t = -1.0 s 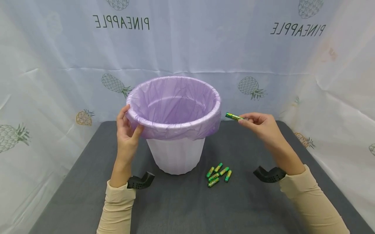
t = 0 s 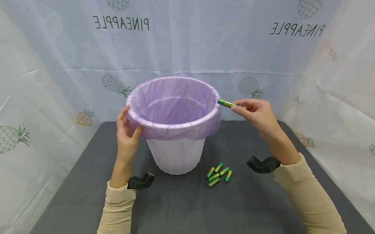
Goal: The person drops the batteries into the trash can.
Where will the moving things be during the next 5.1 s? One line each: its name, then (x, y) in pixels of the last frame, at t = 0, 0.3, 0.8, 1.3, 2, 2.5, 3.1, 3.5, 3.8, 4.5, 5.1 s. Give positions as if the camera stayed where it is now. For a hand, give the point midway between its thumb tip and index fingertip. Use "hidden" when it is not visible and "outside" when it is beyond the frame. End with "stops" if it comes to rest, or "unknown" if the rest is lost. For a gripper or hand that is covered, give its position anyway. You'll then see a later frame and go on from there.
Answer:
green and yellow battery: (226, 104) (218, 104) (209, 107) hidden hidden hidden hidden hidden hidden hidden hidden
right hand: (234, 108) (227, 106) (215, 105) (215, 106) (226, 120) (229, 139) (231, 157) (231, 167) (231, 173) (229, 177) (229, 178)

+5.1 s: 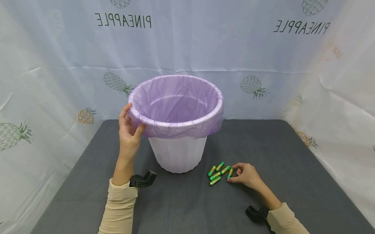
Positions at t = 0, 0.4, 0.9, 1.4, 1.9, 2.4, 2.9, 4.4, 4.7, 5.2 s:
green and yellow battery: (230, 173) (231, 171) (230, 164) (231, 155) (231, 146) (231, 134) (232, 122) (219, 101) (216, 102) hidden
right hand: (230, 177) (231, 173) (231, 166) (231, 158) (232, 148) (231, 136) (232, 123) (220, 102) stops

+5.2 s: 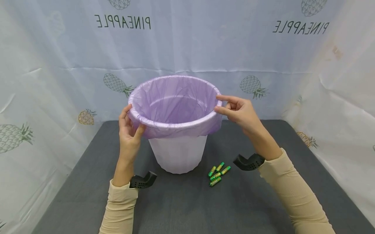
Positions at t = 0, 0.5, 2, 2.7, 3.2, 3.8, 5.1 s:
right hand: (217, 104) (225, 113) (232, 144) (232, 155) (230, 165) (229, 170) (230, 170)

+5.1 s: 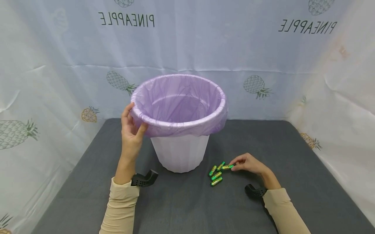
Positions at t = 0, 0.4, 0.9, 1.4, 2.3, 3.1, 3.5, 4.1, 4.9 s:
green and yellow battery: (228, 167) (229, 163) (229, 159) (232, 148) (239, 131) (240, 118) (238, 110) (227, 103) hidden
right hand: (232, 170) (234, 167) (235, 162) (238, 152) (245, 134) (247, 123) (244, 114) (233, 106) (226, 103)

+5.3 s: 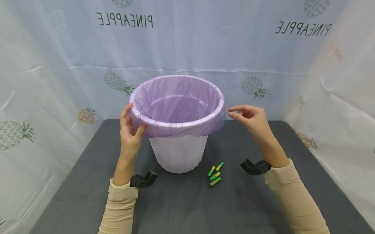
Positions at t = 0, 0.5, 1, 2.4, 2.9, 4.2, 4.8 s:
green and yellow battery: (220, 166) (220, 166) (220, 166) (220, 166) (220, 166) (221, 164) (223, 156)
right hand: (230, 113) (230, 128) (229, 140) (223, 160) (222, 164) (225, 166) (228, 157)

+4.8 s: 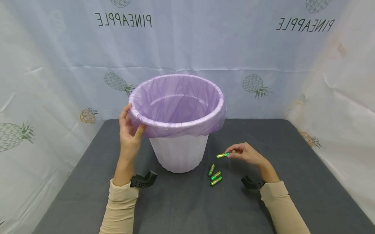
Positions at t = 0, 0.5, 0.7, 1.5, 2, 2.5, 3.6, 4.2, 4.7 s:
green and yellow battery: (223, 155) (226, 144) (228, 140) (233, 124) (234, 114) (228, 107) hidden hidden hidden
right hand: (229, 156) (233, 146) (235, 141) (241, 127) (242, 117) (237, 110) (221, 102) (228, 113) (230, 125)

